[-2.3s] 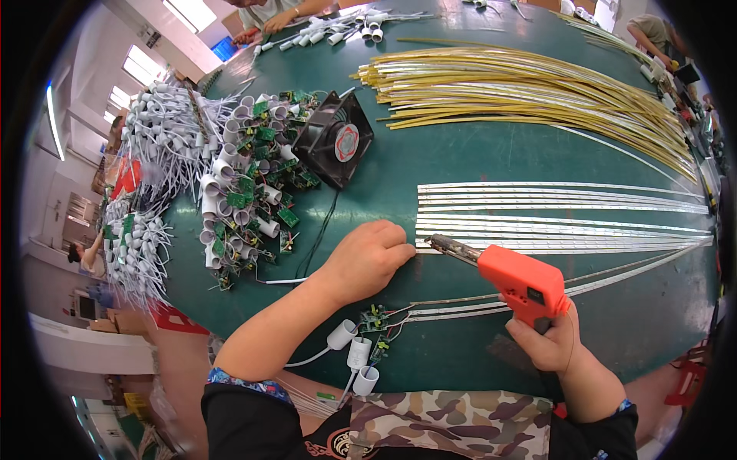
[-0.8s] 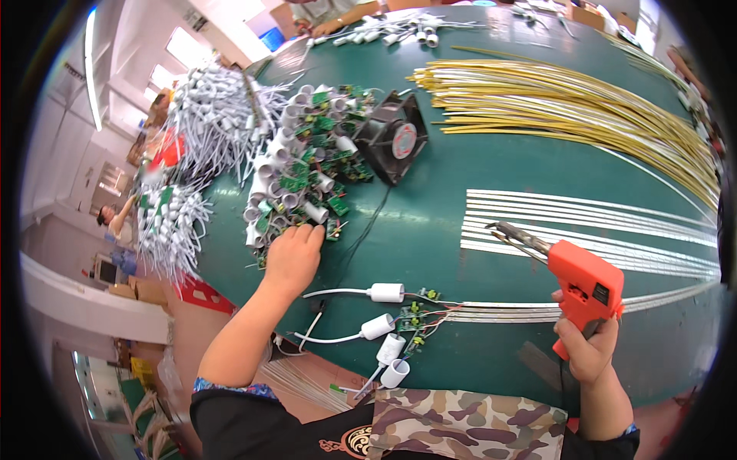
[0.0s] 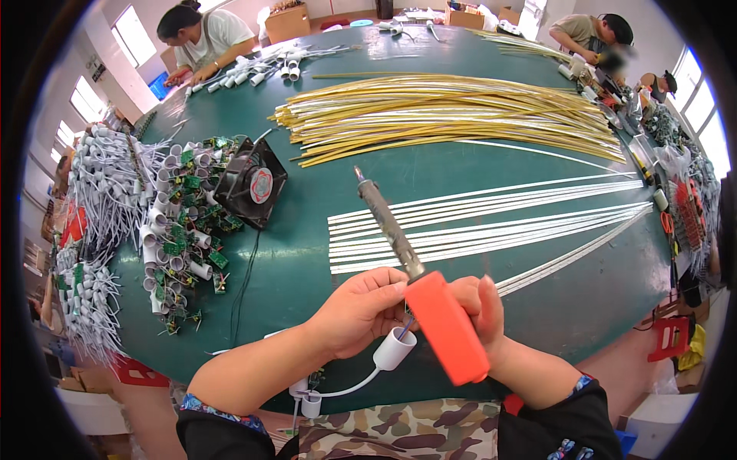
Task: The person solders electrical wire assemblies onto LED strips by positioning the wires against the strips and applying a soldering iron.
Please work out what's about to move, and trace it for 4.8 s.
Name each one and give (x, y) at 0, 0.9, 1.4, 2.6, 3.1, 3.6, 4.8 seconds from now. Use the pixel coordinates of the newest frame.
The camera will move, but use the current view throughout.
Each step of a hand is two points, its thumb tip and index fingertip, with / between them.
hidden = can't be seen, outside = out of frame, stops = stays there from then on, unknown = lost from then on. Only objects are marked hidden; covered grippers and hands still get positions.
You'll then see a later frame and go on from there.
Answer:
orange soldering gun: (443, 322) (495, 240) (462, 305) (480, 252) (451, 260) (444, 267) (424, 291)
white cap wire assembly with circuit board: (394, 348) (387, 365) (409, 351) (325, 285) (322, 279) (278, 305) (333, 285)
left hand: (404, 283)/(418, 285) (410, 301)/(422, 305) (409, 282)/(413, 289) (315, 289)/(312, 287) (320, 274)/(315, 281) (328, 271)/(325, 278) (328, 278)/(323, 282)
right hand: (420, 340)/(452, 285) (448, 291)/(456, 275) (426, 329)/(486, 271) (453, 302)/(455, 266) (438, 313)/(432, 272) (440, 316)/(433, 274) (426, 332)/(418, 304)

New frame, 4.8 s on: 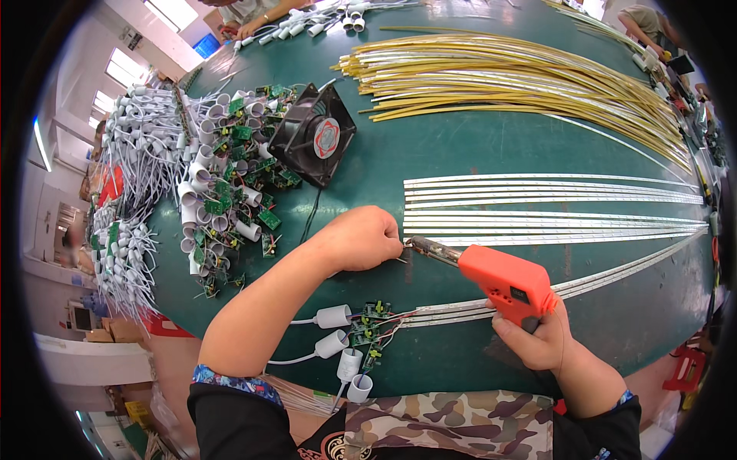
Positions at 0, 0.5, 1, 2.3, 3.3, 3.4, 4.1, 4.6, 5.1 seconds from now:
orange soldering gun: (504, 279) (510, 281) (502, 283) (520, 272) (504, 275) (505, 276) (502, 280) (516, 274) (519, 274)
white cap wire assembly with circuit board: (400, 258) (400, 258) (398, 258) (329, 273) stops
right hand: (499, 326)/(496, 293) (500, 331)/(502, 294) (495, 331)/(498, 288) (509, 325)/(512, 284) (497, 324)/(500, 285) (497, 325)/(499, 286) (496, 328)/(497, 290) (506, 324)/(508, 288) (508, 325)/(507, 285)

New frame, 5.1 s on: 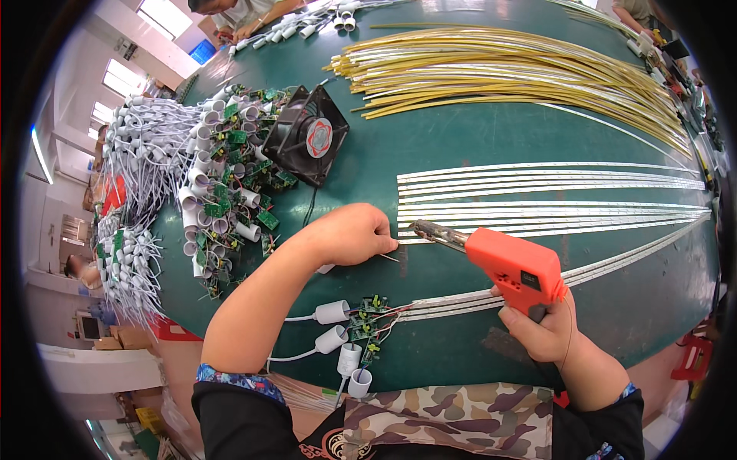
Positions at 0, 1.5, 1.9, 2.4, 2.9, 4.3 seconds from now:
orange soldering gun: (514, 264) (510, 267) (507, 268) (496, 271) (513, 263) (511, 264)
white cap wire assembly with circuit board: (326, 268) (304, 262) (298, 273) (309, 260) stops
left hand: (394, 246)/(378, 248) (384, 247)/(379, 244) (382, 249)/(389, 240) (378, 251)/(391, 242) stops
right hand: (504, 316)/(502, 276) (502, 317)/(503, 273) (500, 317)/(501, 274) (490, 321)/(491, 277) (504, 314)/(502, 275) (503, 315)/(503, 273)

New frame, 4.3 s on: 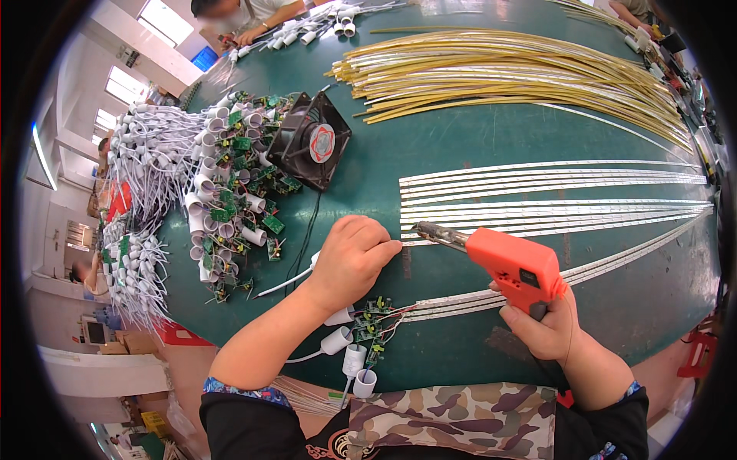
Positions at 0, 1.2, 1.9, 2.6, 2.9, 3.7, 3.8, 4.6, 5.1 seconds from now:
orange soldering gun: (512, 263) (513, 269) (511, 270) (529, 256) (550, 246) (553, 235) (554, 234) (521, 282) (482, 340)
white cap wire assembly with circuit board: (316, 261) (319, 259) (320, 259) (333, 256) (325, 259) stops
white cap wire assembly with circuit board: hidden hidden hidden hidden hidden (181, 271) (176, 284) (433, 336) (451, 349)
left hand: (386, 254)/(397, 246) (387, 254)/(397, 247) (388, 257)/(398, 246) (399, 258)/(403, 248) (279, 278)/(280, 268) (177, 295)/(178, 299) (166, 294)/(169, 300) (458, 228)/(459, 259) (476, 219)/(497, 274)
right hand: (506, 314)/(505, 273) (502, 320)/(504, 279) (500, 322)/(501, 281) (524, 308)/(520, 269) (537, 297)/(538, 254) (543, 279)/(547, 237) (545, 277)/(549, 237) (492, 308)/(514, 242) (482, 322)/(494, 293)

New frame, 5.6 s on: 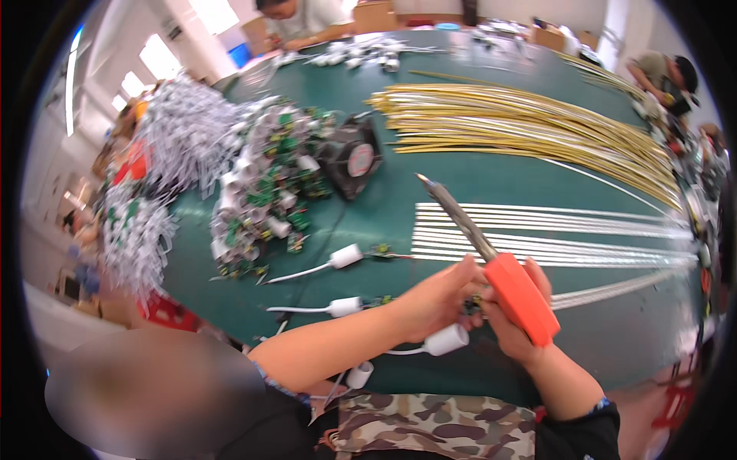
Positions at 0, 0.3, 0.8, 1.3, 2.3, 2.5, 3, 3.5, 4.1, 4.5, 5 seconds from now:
orange soldering gun: (518, 296) (543, 248) (547, 246) (537, 250) (549, 263) (537, 264) (498, 280) (491, 288) (492, 287) (502, 281) (502, 281)
white cap wire assembly with circuit board: (446, 339) (439, 331) (442, 274) (431, 266) (410, 252) stops
left hand: (483, 266)/(495, 279) (471, 310)/(484, 284) (462, 288)/(452, 263) (470, 290)/(480, 283) (395, 251)/(405, 246) (398, 256)/(406, 251) stops
right hand: (491, 306)/(498, 278) (495, 290)/(507, 272) (509, 282)/(518, 261) (502, 281)/(506, 279) (516, 305)/(518, 279) (511, 304)/(515, 268) (491, 315)/(489, 289) (482, 325)/(484, 295) (483, 324)/(484, 296) (490, 321)/(492, 292) (490, 321)/(495, 284)

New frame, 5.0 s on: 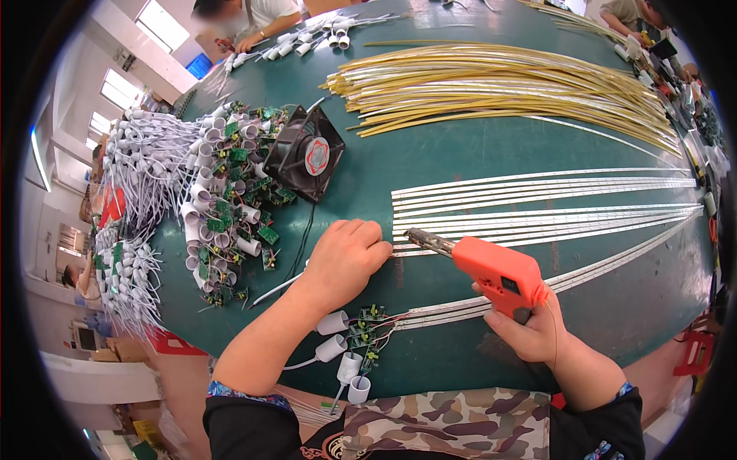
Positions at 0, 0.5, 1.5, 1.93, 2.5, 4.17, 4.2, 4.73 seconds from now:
orange soldering gun: (497, 271) (501, 270) (482, 275) (503, 265) (517, 261) (545, 245) (542, 244) (502, 271)
left hand: (378, 257)/(383, 252) (380, 256)/(384, 248) (379, 253)/(386, 248) (378, 253)/(385, 249) (389, 255)/(390, 252) (408, 252)/(400, 252) (406, 254)/(397, 255) (385, 258)/(394, 250)
right hand: (490, 319)/(490, 276) (491, 318)/(493, 275) (479, 321)/(477, 280) (494, 312)/(493, 269) (508, 306)/(504, 267) (527, 286)/(534, 239) (528, 290)/(534, 243) (497, 313)/(490, 272)

